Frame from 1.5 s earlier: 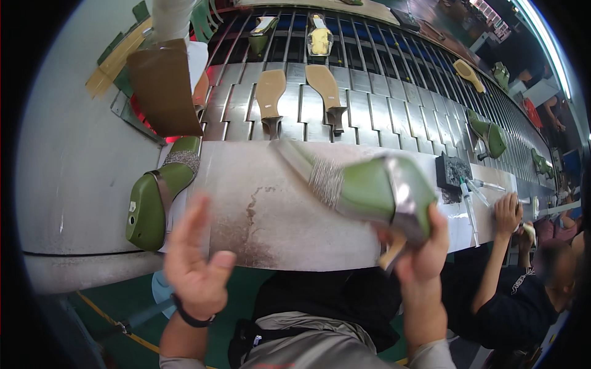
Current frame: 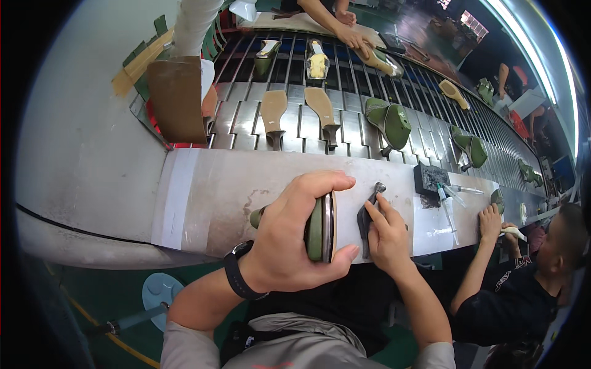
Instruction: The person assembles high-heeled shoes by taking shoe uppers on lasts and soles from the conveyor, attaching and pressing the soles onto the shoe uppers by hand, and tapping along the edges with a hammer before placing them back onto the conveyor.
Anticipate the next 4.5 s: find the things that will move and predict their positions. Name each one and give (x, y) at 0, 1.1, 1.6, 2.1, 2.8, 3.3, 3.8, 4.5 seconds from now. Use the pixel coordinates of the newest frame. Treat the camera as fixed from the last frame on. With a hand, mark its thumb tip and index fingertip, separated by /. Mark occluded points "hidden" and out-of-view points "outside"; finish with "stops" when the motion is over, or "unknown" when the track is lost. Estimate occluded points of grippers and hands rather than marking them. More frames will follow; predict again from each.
green lasted high-heeled shoe: (309, 226) (294, 232) (288, 231) (290, 234) (286, 236) (270, 230) (211, 173) (352, 107)
cobbler's hammer: (368, 220) (426, 322) (427, 319) (427, 289) (421, 265) (423, 296) (345, 224) (357, 218)
left hand: (343, 243)/(341, 178) (369, 253)/(364, 208) (367, 265)/(369, 225) (351, 267)/(369, 225) (351, 273)/(367, 224) (334, 267)/(344, 216) (191, 139)/(198, 112) (285, 131)/(276, 121)
right hand: (371, 225)/(366, 199) (374, 321)/(381, 287) (366, 322)/(376, 284) (390, 299)/(397, 257) (392, 282)/(397, 240) (385, 315)/(402, 258) (342, 229)/(333, 198) (354, 116)/(360, 121)

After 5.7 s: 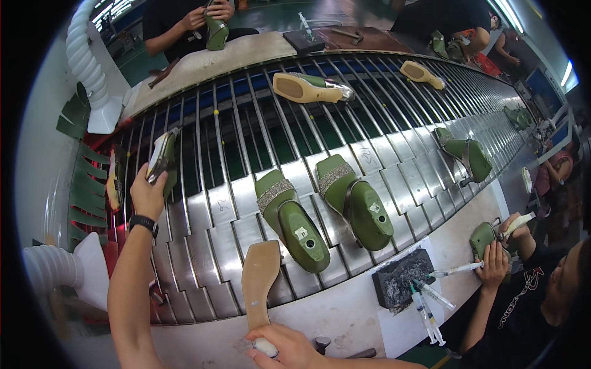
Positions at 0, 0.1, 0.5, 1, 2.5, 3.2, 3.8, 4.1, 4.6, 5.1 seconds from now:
tan sole with metallic heel: (260, 291) (259, 289) (259, 289) (284, 327) outside outside outside outside outside outside
shoe upper on green last: (163, 159) (161, 175) (191, 337) outside outside hidden outside hidden hidden hidden
left hand: (162, 172)/(146, 162) (158, 194)/(140, 179) (189, 352)/(165, 341) outside/(191, 353) outside unknown
right hand: (254, 353)/(252, 338) (254, 353)/(251, 338) (252, 340)/(250, 326) (297, 359)/(296, 351) outside outside outside outside outside outside

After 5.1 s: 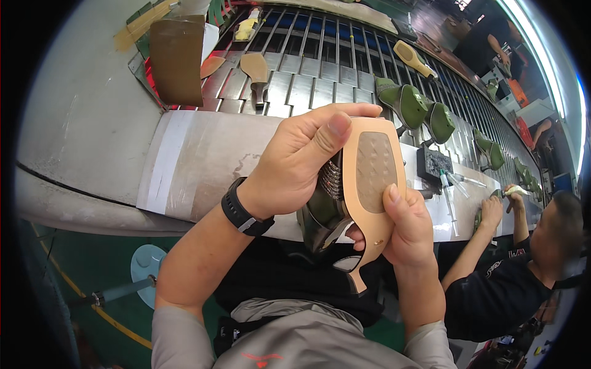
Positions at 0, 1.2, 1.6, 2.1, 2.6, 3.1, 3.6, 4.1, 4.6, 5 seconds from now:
tan sole with metallic heel: (371, 198) (253, 280) (225, 254) (229, 239) (318, 209) (284, 219) (340, 240) (319, 228) (321, 219) (333, 205)
shoe upper on green last: (328, 203) (267, 236) (256, 222) (265, 215) (326, 188) (299, 206) (320, 208) (308, 205) (309, 211) (313, 209)
left hand: (342, 111)/(375, 113) (244, 246)/(206, 220) (229, 222)/(198, 192) (206, 196)/(185, 175) (273, 177)/(315, 142) (240, 135)/(257, 147) (294, 139)/(328, 169) (274, 160)/(324, 173) (290, 131)/(326, 162) (329, 124)/(337, 145)
right hand: (394, 181)/(356, 191) (262, 298)/(269, 286) (255, 267)/(266, 265) (263, 254)/(276, 255) (336, 234)/(355, 195) (339, 244)/(345, 220) (349, 240)/(354, 223) (320, 210)/(325, 192) (321, 192)/(326, 175) (335, 188)/(346, 189)

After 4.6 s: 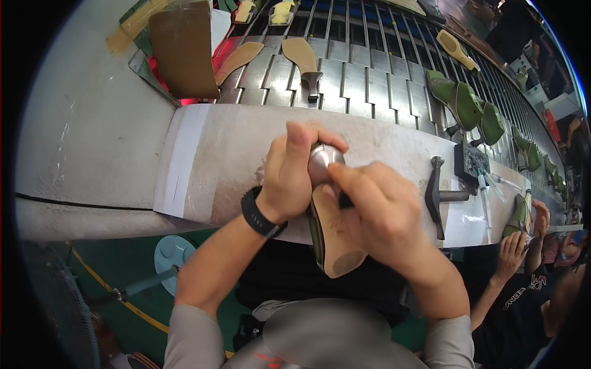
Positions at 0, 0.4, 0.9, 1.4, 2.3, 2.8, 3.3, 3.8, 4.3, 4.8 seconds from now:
tan sole with metallic heel: (332, 221) (350, 203) (349, 207) (349, 208) (339, 197) (324, 217) (323, 220) (326, 215) (341, 208) (358, 197)
shoe upper on green last: (318, 212) (326, 208) (324, 209) (325, 208) (318, 196) (315, 191) (321, 188) (325, 184) (330, 184) (337, 180)
left hand: (287, 117)/(341, 152) (341, 107)/(353, 132) (345, 107)/(354, 127) (345, 107)/(352, 127) (326, 116)/(325, 123) (307, 244)/(285, 210) (314, 222)/(303, 179) (313, 215)/(312, 162) (327, 211)/(321, 155) (331, 203)/(328, 151)
right hand: (333, 189)/(337, 168) (352, 182)/(366, 183) (342, 190)/(368, 204) (334, 174)/(354, 171) (323, 179)/(338, 152) (350, 209)/(345, 177) (342, 214)/(352, 208) (341, 210)/(351, 206) (361, 201)/(355, 157) (417, 186)/(423, 160)

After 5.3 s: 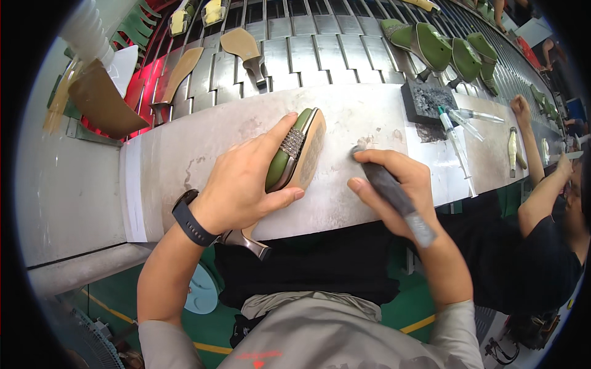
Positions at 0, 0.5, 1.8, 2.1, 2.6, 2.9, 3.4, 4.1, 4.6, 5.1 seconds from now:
cobbler's hammer: (390, 190) (354, 157) (288, 244) (272, 248) (249, 255) (303, 218) (355, 106) outside outside (290, 247)
tan sole with metallic heel: (300, 175) (294, 177) (290, 183) (268, 197) (265, 198) (280, 172) (278, 164) (231, 201) (194, 202) (230, 207)
shoe upper on green last: (277, 171) (278, 171) (270, 174) (256, 176) (253, 175) (253, 172) (257, 165) (163, 205) (171, 234) (199, 200)
left hand: (294, 188)/(292, 110) (287, 195)/(291, 115) (275, 191)/(273, 117) (260, 179)/(259, 146) (257, 182)/(256, 147) (268, 180)/(260, 130) (278, 184)/(256, 123) (272, 211)/(202, 118) (272, 281)/(202, 256) (265, 246)/(213, 225)
right hand: (370, 178)/(363, 153) (329, 170)/(330, 143) (278, 225)/(280, 198) (274, 230)/(275, 207) (249, 255)/(246, 229) (287, 223)/(291, 190) (323, 93)/(322, 94) outside/(231, 322) (228, 353)/(228, 285) (291, 237)/(281, 221)

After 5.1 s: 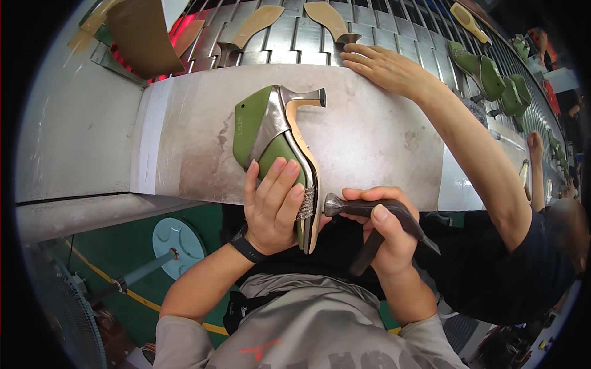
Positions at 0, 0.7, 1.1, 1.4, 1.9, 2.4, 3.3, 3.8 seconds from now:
cobbler's hammer: (383, 212) (381, 187) (368, 240) (352, 282) (356, 234) (365, 191) (321, 76) (318, 76)
tan sole with metallic heel: (311, 166) (307, 155) (312, 155) (310, 156) (309, 155) (312, 158) (314, 167) (310, 166)
left hand: (328, 214)/(301, 180) (314, 209)/(307, 191) (310, 212)/(312, 193) (308, 206)/(308, 189) (314, 210)/(306, 188) (310, 220)/(309, 200) (315, 223)/(309, 202) (305, 211)/(303, 196)
right hand: (376, 205)/(363, 189) (352, 207)/(350, 178) (334, 250)/(334, 217) (322, 286)/(326, 258) (351, 246)/(358, 216) (353, 205)/(356, 177) (297, 84)/(305, 93) (293, 94)/(297, 108)

